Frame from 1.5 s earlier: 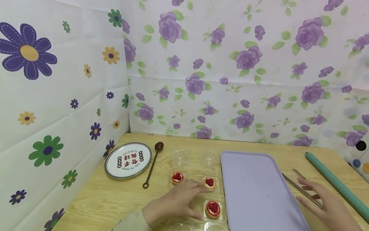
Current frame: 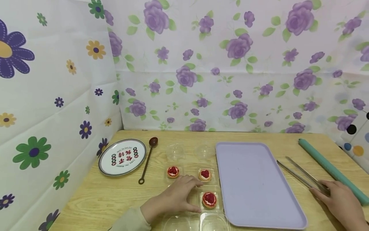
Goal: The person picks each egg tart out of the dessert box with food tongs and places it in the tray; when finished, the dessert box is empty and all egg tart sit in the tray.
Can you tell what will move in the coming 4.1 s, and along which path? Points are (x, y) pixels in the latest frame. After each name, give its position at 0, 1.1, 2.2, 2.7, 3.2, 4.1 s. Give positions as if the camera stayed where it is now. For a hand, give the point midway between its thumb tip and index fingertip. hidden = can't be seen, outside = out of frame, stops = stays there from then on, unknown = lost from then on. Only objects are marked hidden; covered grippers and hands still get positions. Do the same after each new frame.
metal food tongs: (310, 182) (305, 176) (267, 196) (259, 201) stops
right hand: (309, 183) (299, 176) (249, 193) (240, 197) stops

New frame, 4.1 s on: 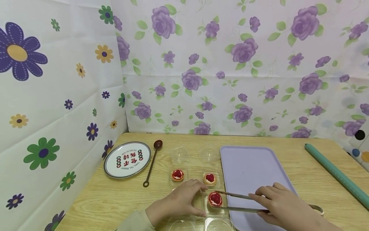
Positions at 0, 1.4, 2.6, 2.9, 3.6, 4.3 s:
metal food tongs: (265, 204) (297, 211) (311, 209) (303, 204) (277, 192) (236, 197)
egg tart with red topping: (216, 200) (248, 194) (259, 202) stops
left hand: (205, 199) (204, 199) (202, 195) (190, 193) (175, 195) (173, 197)
right hand: (247, 202) (284, 209) (300, 209) (292, 204) (257, 191) (223, 195)

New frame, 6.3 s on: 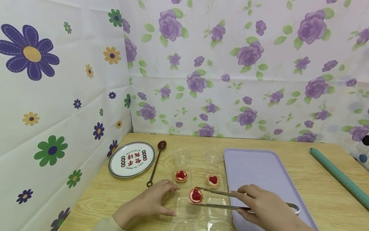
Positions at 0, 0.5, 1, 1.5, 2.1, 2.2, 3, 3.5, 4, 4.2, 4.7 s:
metal food tongs: (246, 202) (271, 204) (288, 209) (296, 217) (297, 222) (297, 223) (297, 216) (286, 202) (273, 189) (268, 186) (257, 181)
egg tart with red topping: (196, 196) (217, 190) (233, 191) (243, 199) (245, 206) stops
left hand: (177, 198) (177, 199) (177, 199) (177, 199) (177, 199) (177, 199) (176, 195) (183, 182) (197, 172) (200, 171) (206, 175)
right hand: (227, 200) (251, 201) (267, 205) (279, 214) (281, 219) (281, 219) (279, 213) (269, 198) (256, 186) (252, 183) (242, 180)

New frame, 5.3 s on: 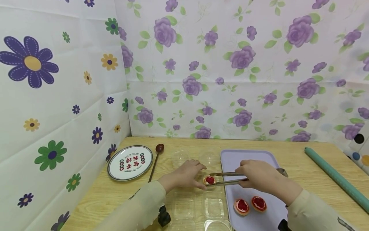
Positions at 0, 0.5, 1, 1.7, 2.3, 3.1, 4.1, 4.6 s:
metal food tongs: (247, 176) (245, 176) (252, 179) (276, 181) (292, 186) (300, 193) (292, 188) (276, 181)
pale egg tart with red topping: (210, 182) (210, 180) (212, 177) (230, 174) (244, 179) (251, 185) stops
left hand: (204, 177) (204, 177) (204, 177) (204, 177) (204, 177) (204, 177) (191, 169) (179, 169)
right hand: (236, 180) (234, 179) (238, 180) (258, 180) (273, 187) (281, 192) (276, 187) (262, 178)

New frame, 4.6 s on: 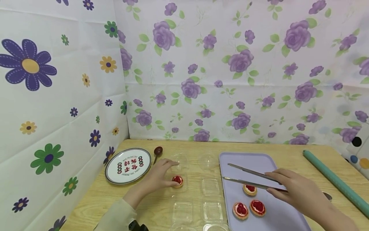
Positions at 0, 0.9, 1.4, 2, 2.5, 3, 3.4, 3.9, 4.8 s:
metal food tongs: (275, 184) (234, 179) (220, 177) (212, 177) (211, 177) (214, 177) (223, 177) (241, 179) (270, 191)
egg tart with red topping: (177, 182) (177, 182) (177, 182) (177, 182) (177, 181) (179, 178) (185, 174) (199, 171) (226, 176)
left hand: (177, 172) (171, 176) stops
right hand: (261, 181) (222, 178) (210, 176) (202, 177) (201, 178) (204, 177) (213, 176) (228, 178) (254, 189)

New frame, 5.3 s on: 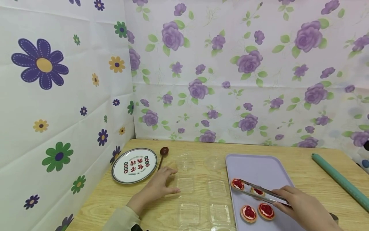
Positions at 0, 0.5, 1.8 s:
metal food tongs: (283, 201) (283, 202) (294, 193)
right hand: (268, 200) (267, 200) (284, 187)

